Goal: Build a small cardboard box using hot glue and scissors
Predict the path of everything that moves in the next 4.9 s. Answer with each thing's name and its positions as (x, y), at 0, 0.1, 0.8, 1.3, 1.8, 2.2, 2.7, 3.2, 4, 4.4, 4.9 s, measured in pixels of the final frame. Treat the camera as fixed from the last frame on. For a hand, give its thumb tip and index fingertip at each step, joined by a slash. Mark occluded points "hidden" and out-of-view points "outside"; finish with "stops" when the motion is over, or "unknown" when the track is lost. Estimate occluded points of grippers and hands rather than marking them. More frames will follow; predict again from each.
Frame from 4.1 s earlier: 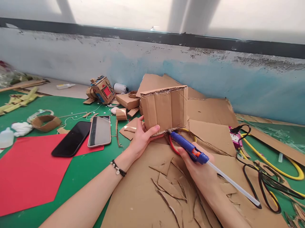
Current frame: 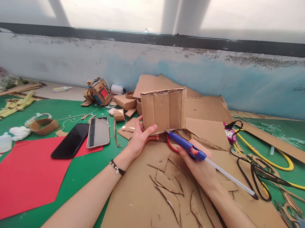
small cardboard box: (164, 111) (163, 110) (163, 111) (164, 111) (164, 110) (165, 111) (165, 111) (163, 110) (157, 107) (158, 108) (163, 111)
blue hot glue gun: (188, 146) (189, 146) (191, 145) (189, 147) (189, 146) (191, 146) (187, 148) (180, 150) (185, 147) (191, 145) (191, 145)
left hand: (158, 125)/(148, 118) (158, 125)/(148, 118) (158, 125)/(147, 118) (158, 126)/(148, 117) (159, 126)/(148, 117) (158, 125)/(148, 117) (159, 126)/(149, 117) (158, 125)/(148, 118) (152, 121)/(145, 119) (152, 121)/(145, 118) (158, 124)/(147, 117)
right hand: (177, 146)/(185, 154) (178, 145)/(187, 154) (179, 144)/(190, 155) (177, 144)/(185, 152) (176, 144)/(188, 156) (178, 144)/(187, 154) (174, 147)/(180, 152) (169, 152)/(174, 152) (176, 147)/(177, 145) (180, 144)/(183, 145) (179, 144)/(189, 154)

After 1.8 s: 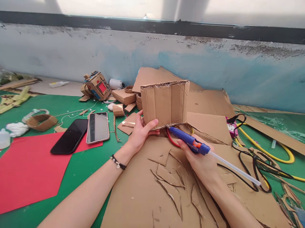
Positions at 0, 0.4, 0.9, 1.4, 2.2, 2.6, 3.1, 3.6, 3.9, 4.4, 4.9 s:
small cardboard box: (165, 104) (165, 105) (165, 105) (163, 104) (157, 101) (158, 102) (163, 105) (159, 103) (158, 102) stops
blue hot glue gun: (190, 141) (192, 141) (187, 142) (180, 144) (186, 142) (192, 139) (192, 140) (198, 137) (198, 138) (198, 138) (205, 134)
left hand: (159, 120)/(147, 112) (159, 120)/(148, 112) (159, 120)/(148, 112) (159, 120)/(147, 112) (152, 115)/(145, 113) (152, 115)/(145, 113) (158, 119)/(147, 112) (155, 117)/(145, 112) (153, 116)/(145, 112) stops
right hand: (177, 138)/(188, 150) (179, 138)/(188, 148) (175, 142)/(181, 147) (170, 146)/(174, 146) (177, 142)/(178, 140) (181, 139)/(184, 139) (180, 139)/(190, 149) (185, 135)/(190, 140) (185, 136)/(190, 143) (184, 136)/(191, 143) (191, 132)/(194, 140)

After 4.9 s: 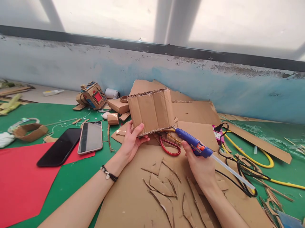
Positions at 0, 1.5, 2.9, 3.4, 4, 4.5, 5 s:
blue hot glue gun: (194, 143) (209, 141) (199, 145) (201, 144) (201, 143) (207, 144) (200, 151)
left hand: (145, 125)/(139, 121) (131, 124)/(140, 123) (135, 124)/(139, 122) (134, 123)/(139, 122) stops
right hand: (181, 141)/(186, 148) (210, 141)/(195, 149) (195, 144)/(194, 159) (198, 143)/(196, 157) (196, 141)/(195, 155) (201, 144)/(193, 151) (199, 155)/(193, 167)

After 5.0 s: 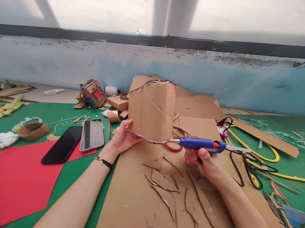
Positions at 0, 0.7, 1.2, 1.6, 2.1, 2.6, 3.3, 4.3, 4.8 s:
small cardboard box: (152, 111) (153, 112) (153, 111) (152, 110) (152, 109) (150, 108) (151, 109) (152, 114) (140, 101)
blue hot glue gun: (202, 146) (201, 146) (202, 145) (204, 144) (205, 143) (205, 142) (204, 142) (200, 142) (207, 133)
left hand: (132, 119)/(142, 118) (133, 120)/(143, 119) (133, 120)/(143, 119) (132, 119)/(142, 119) (132, 119)/(142, 118) (132, 119)/(142, 118) (132, 119)/(142, 119) (132, 120)/(142, 119) (132, 117)/(134, 114)
right hand: (200, 149)/(194, 161) (198, 150)/(195, 164) (199, 149)/(197, 163) (198, 147)/(198, 161) (199, 145)/(199, 160) (198, 144)/(199, 158) (197, 144)/(198, 158) (195, 143)/(186, 149) (198, 133)/(193, 136)

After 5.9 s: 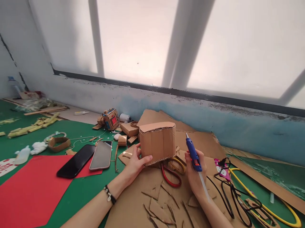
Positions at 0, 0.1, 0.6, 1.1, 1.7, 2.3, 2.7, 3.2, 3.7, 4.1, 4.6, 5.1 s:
small cardboard box: (158, 143) (158, 141) (168, 148) (167, 145) (169, 146) (168, 144) (166, 143) (173, 133) (175, 128) (179, 125) (179, 125) (179, 128)
blue hot glue gun: (193, 153) (194, 150) (198, 139) (193, 135) (199, 135) (198, 136) (198, 140) (216, 138) (190, 153) (221, 140) (201, 140) (197, 139)
left hand: (152, 155)/(144, 144) (154, 154)/(144, 143) (164, 163)/(157, 147) (169, 143)/(164, 128) (175, 133)/(173, 129) (168, 131)/(169, 123) (162, 151)/(167, 123) (169, 148)/(161, 123) (172, 143)/(159, 122) (173, 142)/(159, 120) (173, 143)/(161, 121) (174, 145)/(168, 126)
right hand: (186, 153)/(189, 151) (188, 151)/(191, 149) (188, 138)/(183, 134) (184, 133)/(181, 133) (189, 133)/(187, 133) (185, 138)/(184, 134) (186, 141)/(182, 137) (199, 137)/(197, 140) (189, 151)/(183, 149) (215, 143)/(202, 147) (200, 138)/(189, 149) (202, 135)/(188, 151)

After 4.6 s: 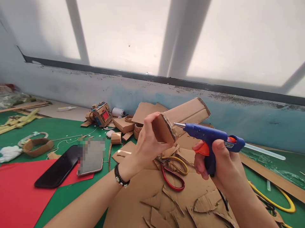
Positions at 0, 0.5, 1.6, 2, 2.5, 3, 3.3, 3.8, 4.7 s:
small cardboard box: (181, 120) (182, 123) (181, 126) (181, 126) (181, 126) (181, 126) (182, 128) stops
left hand: (174, 140)/(161, 116) (176, 143)/(170, 123) (172, 142)/(174, 123) (172, 142)/(175, 123) (173, 142)/(174, 122) (174, 142)/(175, 121) (173, 144)/(176, 123) stops

